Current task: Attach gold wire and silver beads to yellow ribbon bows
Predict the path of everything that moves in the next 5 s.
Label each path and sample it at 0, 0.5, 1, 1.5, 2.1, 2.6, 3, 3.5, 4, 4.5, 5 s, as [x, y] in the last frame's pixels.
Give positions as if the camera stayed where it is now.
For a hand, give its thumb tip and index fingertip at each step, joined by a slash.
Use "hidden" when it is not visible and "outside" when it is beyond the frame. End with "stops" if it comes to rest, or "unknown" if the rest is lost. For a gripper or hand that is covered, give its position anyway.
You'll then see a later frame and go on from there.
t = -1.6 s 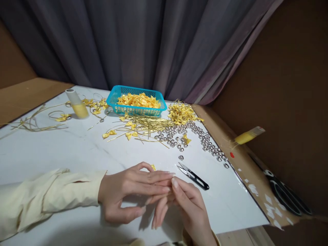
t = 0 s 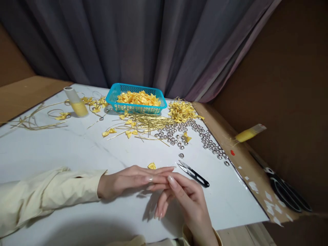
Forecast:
yellow ribbon bow: [152, 167] [152, 167] [154, 171] [163, 165] [159, 165] [159, 165] [160, 166] [157, 164] [156, 166] [162, 172] [160, 170]
left hand: [153, 183]/[176, 180] [148, 145]/[130, 158] [149, 149]/[138, 154] [151, 151]/[147, 171] [151, 170]/[142, 172] [149, 170]/[142, 169] [140, 165]/[145, 175] [144, 148]/[160, 168] [144, 153]/[145, 171] [155, 159]/[144, 166] [159, 170]/[154, 179]
right hand: [169, 178]/[153, 181] [173, 168]/[171, 163] [160, 176]/[158, 176] [169, 172]/[166, 176] [166, 174]/[161, 177] [167, 174]/[162, 178] [167, 175]/[162, 178] [167, 173]/[162, 179] [167, 174]/[161, 178] [172, 171]/[166, 180] [169, 168]/[162, 176]

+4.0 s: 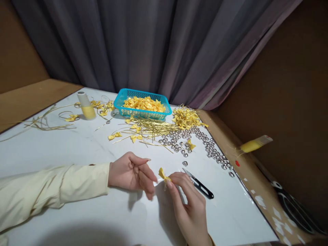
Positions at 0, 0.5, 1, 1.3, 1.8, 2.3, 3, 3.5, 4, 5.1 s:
yellow ribbon bow: [164, 176] [170, 182] [167, 179] [165, 179] [165, 176] [168, 174] [166, 172] [165, 181] stops
left hand: [150, 160]/[151, 178] [160, 166]/[149, 173] [164, 178]/[158, 187] [164, 179]/[157, 188] [164, 174]/[158, 180] [161, 180]/[170, 176] [162, 167]/[162, 182] [164, 180]/[164, 181] [163, 173]/[161, 182] [165, 178]/[163, 184]
right hand: [172, 183]/[166, 187] [178, 180]/[171, 189] [174, 177]/[166, 184] [168, 179]/[163, 185] [169, 180]/[164, 186] [168, 184]/[162, 183] [174, 177]/[172, 178] [172, 180]/[169, 191] [162, 184]/[167, 176] [165, 183]/[173, 171]

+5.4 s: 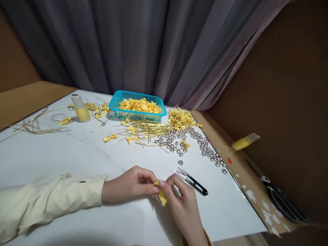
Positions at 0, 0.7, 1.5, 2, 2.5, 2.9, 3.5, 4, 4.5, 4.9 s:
yellow ribbon bow: [160, 193] [161, 194] [159, 198] [160, 199] [158, 198] [158, 192] [160, 189] [158, 190] [159, 186] [160, 181]
left hand: [161, 189]/[158, 194] [161, 192]/[160, 197] [161, 194]/[156, 194] [162, 196]/[156, 196] [162, 193]/[155, 193] [160, 188]/[155, 191] [161, 185]/[155, 188] [160, 188]/[152, 190] [160, 183]/[153, 186] [161, 180]/[155, 185]
right hand: [162, 179]/[168, 195] [165, 183]/[168, 201] [158, 182]/[167, 207] [161, 183]/[165, 213] [158, 189]/[160, 207] [161, 183]/[156, 202] [164, 178]/[168, 200] [237, 174]/[239, 189] [245, 175]/[234, 175] [175, 178]/[172, 168]

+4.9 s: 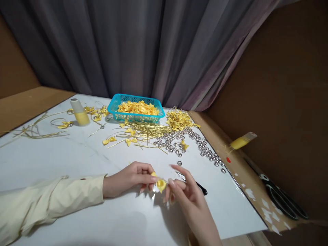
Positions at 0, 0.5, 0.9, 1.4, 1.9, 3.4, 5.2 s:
yellow ribbon bow: [158, 181] [159, 188] [160, 187] [157, 175] [157, 175] [156, 180] [157, 176]
silver bead: [179, 163] [179, 163] [179, 163] [179, 163] [179, 163] [176, 157] hidden
sewing needle with yellow thread: hidden [165, 179] [168, 176] [172, 173] [179, 173] hidden hidden
left hand: [160, 180]/[154, 185] [156, 186]/[165, 183] [157, 185]/[162, 189] [158, 171]/[157, 180] [157, 170]/[157, 178] [159, 177]/[158, 187] [159, 172]/[157, 181]
right hand: [173, 178]/[170, 168] [170, 181]/[163, 178] [175, 192]/[157, 178] [174, 178]/[176, 169] [184, 177]/[182, 172] [178, 162]/[174, 164] unknown

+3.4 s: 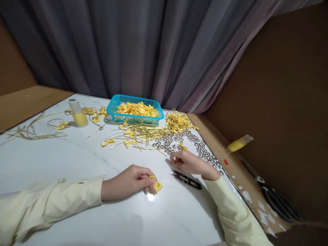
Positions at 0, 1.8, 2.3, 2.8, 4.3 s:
yellow ribbon bow: [155, 183] [156, 180] [156, 171] [154, 167] [154, 170]
silver bead: [175, 160] hidden [155, 173] [152, 179] [150, 181]
left hand: [158, 180]/[157, 191] [158, 176]/[156, 185] [157, 168]/[157, 174] [155, 165]/[155, 172] [154, 167]/[150, 174]

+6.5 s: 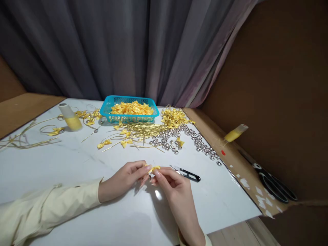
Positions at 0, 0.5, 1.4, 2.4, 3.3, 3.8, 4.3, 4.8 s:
yellow ribbon bow: [153, 169] [152, 164] [152, 168] [152, 168] [154, 176] [155, 178] [156, 181] [157, 182]
sewing needle with yellow thread: [161, 167] [164, 166] [153, 177] [152, 176] hidden hidden [156, 175] [154, 171]
left hand: [152, 165]/[143, 182] [150, 160]/[145, 175] [152, 163]/[145, 178] [148, 169]/[145, 182] [144, 181]/[155, 176] [141, 185]/[158, 176] [147, 181]/[159, 180] [149, 182]/[152, 193]
right hand: [156, 171]/[151, 176] [164, 172]/[160, 176] [154, 178]/[153, 190] [155, 180]/[150, 191] [158, 184]/[149, 185] [161, 184]/[152, 190] [172, 172]/[172, 162] [147, 172]/[149, 155]

